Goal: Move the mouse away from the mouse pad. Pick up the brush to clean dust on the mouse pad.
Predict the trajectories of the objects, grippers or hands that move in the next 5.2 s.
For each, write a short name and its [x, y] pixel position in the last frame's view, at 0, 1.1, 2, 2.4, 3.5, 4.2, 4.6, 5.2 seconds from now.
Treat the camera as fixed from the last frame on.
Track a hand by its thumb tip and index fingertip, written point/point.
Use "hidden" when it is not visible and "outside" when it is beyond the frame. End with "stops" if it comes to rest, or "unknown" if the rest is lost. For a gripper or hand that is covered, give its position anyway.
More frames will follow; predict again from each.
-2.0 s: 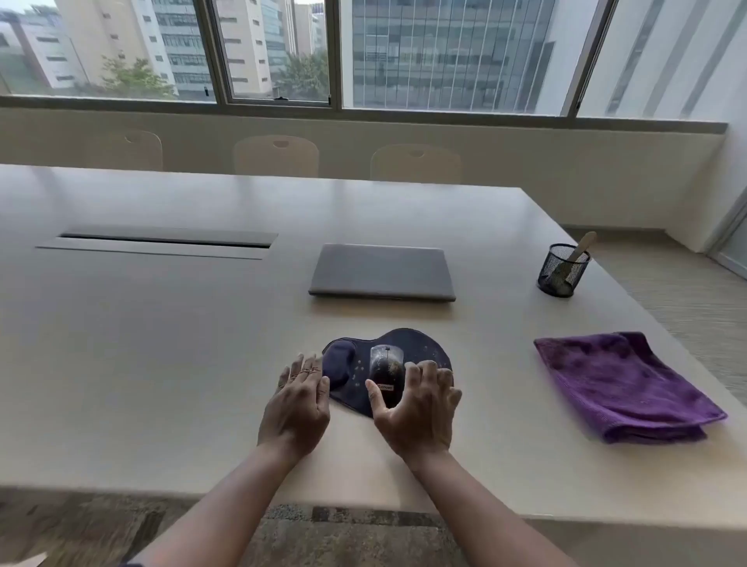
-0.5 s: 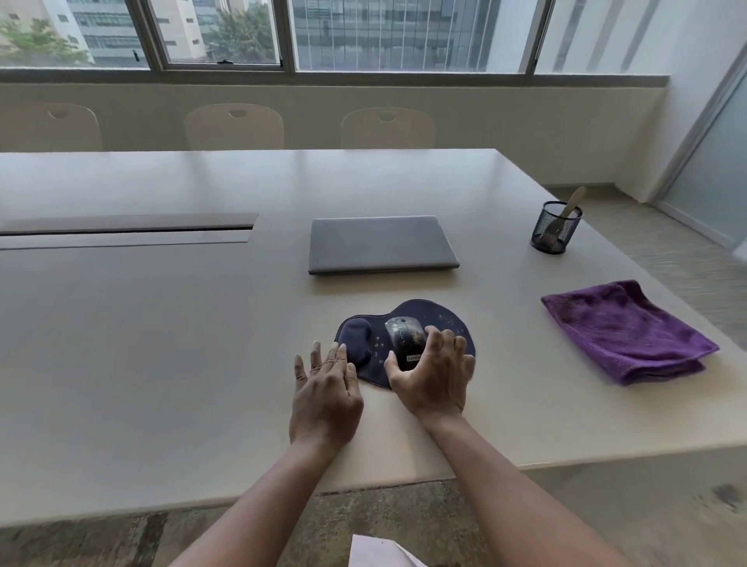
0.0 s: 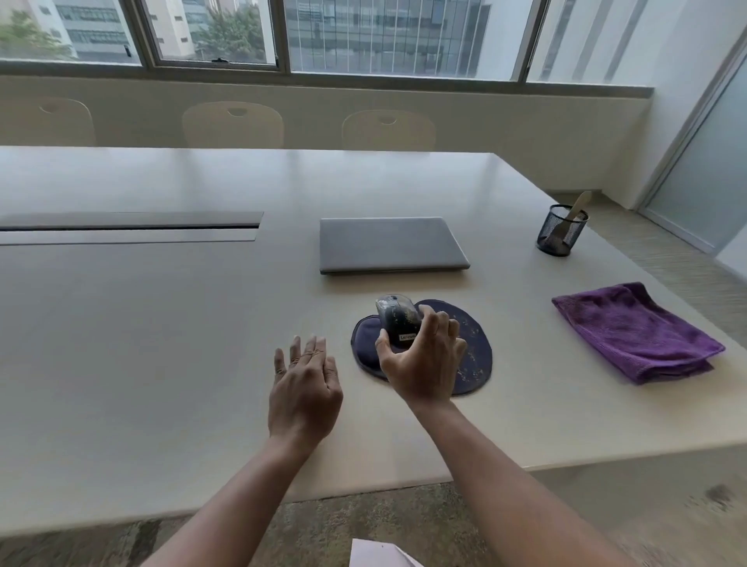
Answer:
black computer mouse: [399, 319] [283, 346] stops
wooden-handled brush: [570, 217] [570, 217] [570, 217] [570, 217] [579, 207] [564, 211] [577, 190] [521, 184]
left hand: [325, 355]/[318, 331] [239, 367]/[233, 341] [230, 334]/[235, 324] [320, 265]/[326, 259] [565, 213]/[540, 195] [580, 220]/[551, 203] [576, 217]/[540, 196] [480, 207]/[460, 189]
right hand: [383, 337]/[419, 315] [263, 361]/[303, 336] [288, 312]/[327, 304] [394, 250]/[419, 243] [583, 199]/[596, 196] [565, 201]/[571, 202] [587, 172]/[596, 170] [531, 161]/[543, 166]

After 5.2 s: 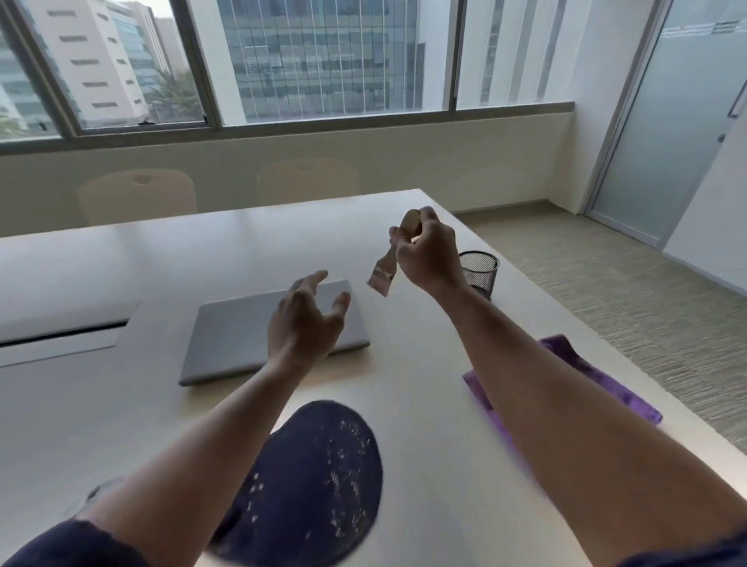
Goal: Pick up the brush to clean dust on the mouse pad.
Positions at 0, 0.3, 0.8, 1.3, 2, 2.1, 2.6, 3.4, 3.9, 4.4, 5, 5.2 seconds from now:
wooden-handled brush: [393, 254] [325, 330] [288, 429] [294, 428] [292, 416] [294, 429] [282, 421] [297, 406] [317, 422] [322, 416] [329, 428] [325, 448]
left hand: [343, 292]/[323, 270] [248, 380]/[248, 359] [218, 480]/[221, 446] stops
right hand: [395, 229]/[410, 233] [335, 294]/[344, 295] [299, 411]/[309, 409] [309, 414]/[312, 409] [306, 410]/[308, 405] [311, 424]/[312, 419] [294, 409]/[302, 404] [311, 396]/[316, 393] [328, 412]/[334, 402] [331, 405]/[336, 400] [344, 415]/[347, 415] [348, 432]/[341, 437]

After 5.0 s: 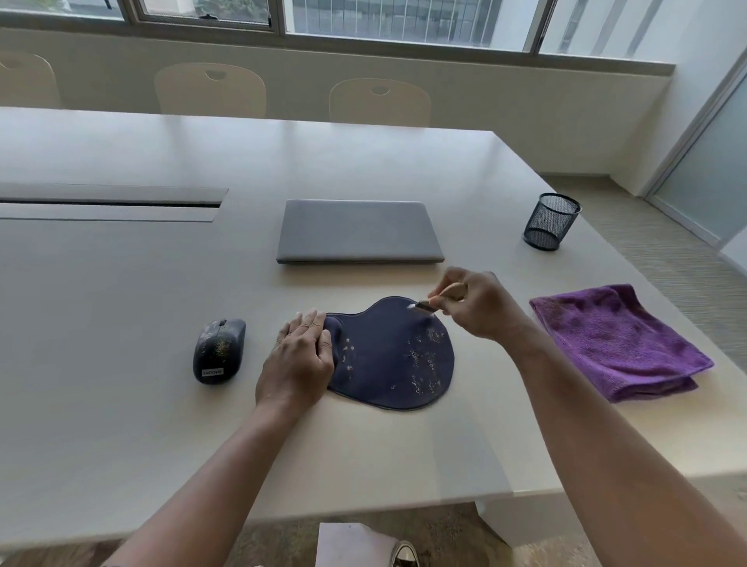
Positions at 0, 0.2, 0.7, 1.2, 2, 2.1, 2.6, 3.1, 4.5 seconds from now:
wooden-handled brush: [438, 299] [436, 312] [431, 312] [432, 306] [434, 294] [436, 298] [441, 297] [444, 308] [419, 308]
right hand: [434, 302]/[439, 302] [436, 316]/[435, 315] [431, 316]/[431, 318] [428, 306]/[433, 305] [430, 296]/[439, 295] [429, 298]/[439, 298] [436, 296]/[446, 295] [442, 304]/[451, 305] [415, 310]/[418, 306]

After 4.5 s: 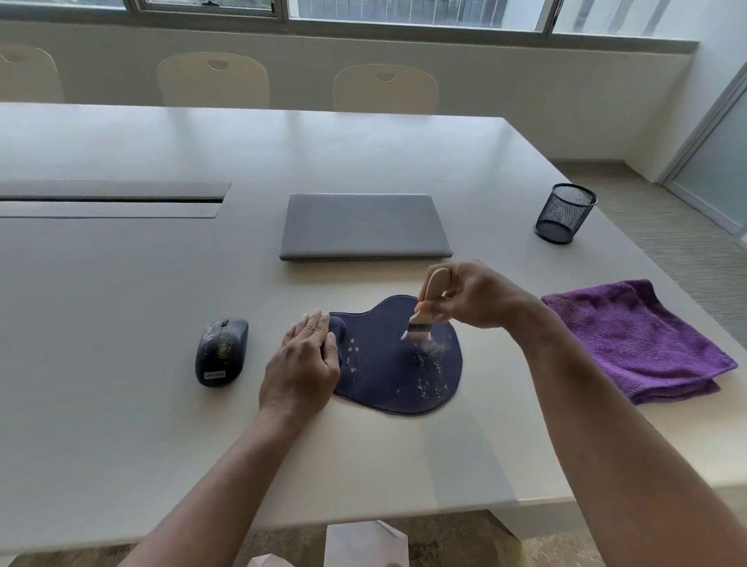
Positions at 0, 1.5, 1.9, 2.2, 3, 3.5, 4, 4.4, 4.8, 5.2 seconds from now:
wooden-handled brush: [426, 307] [451, 299] [443, 313] [437, 317] [422, 291] [409, 326] [399, 353] [412, 353] [424, 336] [431, 319]
right hand: [421, 309]/[425, 306] [448, 294]/[449, 295] [439, 307]/[441, 309] [431, 311]/[434, 310] [419, 289]/[420, 291] [404, 333]/[403, 324] [397, 356]/[396, 348] [407, 361]/[407, 351] [419, 341]/[417, 332] [428, 330]/[430, 321]

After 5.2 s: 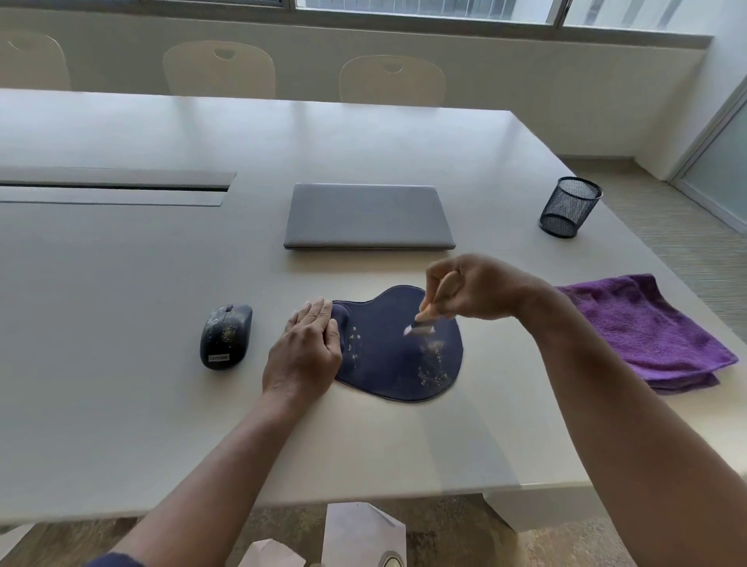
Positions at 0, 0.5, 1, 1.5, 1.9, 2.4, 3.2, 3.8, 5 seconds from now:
wooden-handled brush: [433, 307] [449, 309] [463, 314] [456, 315] [445, 329] [447, 327] [458, 346] [455, 331] [455, 344]
right hand: [430, 318]/[432, 309] [443, 320]/[444, 314] [456, 319]/[460, 314] [448, 321]/[450, 317] [438, 338]/[438, 330] [439, 339]/[439, 330] [458, 354]/[454, 350] [451, 340]/[450, 333] [449, 347]/[453, 343]

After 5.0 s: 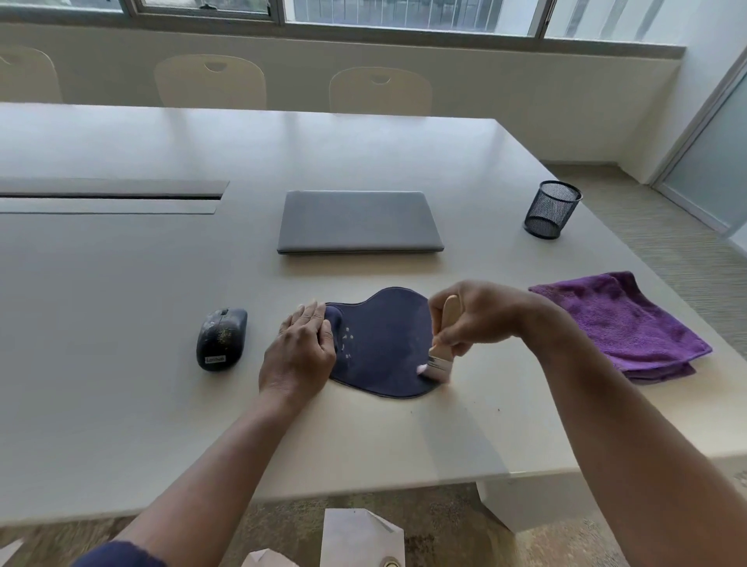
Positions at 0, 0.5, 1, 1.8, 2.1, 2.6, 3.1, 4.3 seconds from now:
wooden-handled brush: [444, 339] [430, 328] [432, 320] [442, 315] [445, 323] [438, 321] [439, 317] [433, 281]
right hand: [438, 343]/[441, 338] [424, 334]/[426, 326] [429, 324]/[431, 320] [440, 314]/[442, 313] [446, 325]/[444, 321] [434, 326]/[433, 321] [436, 320]/[436, 316] [429, 284]/[428, 281]

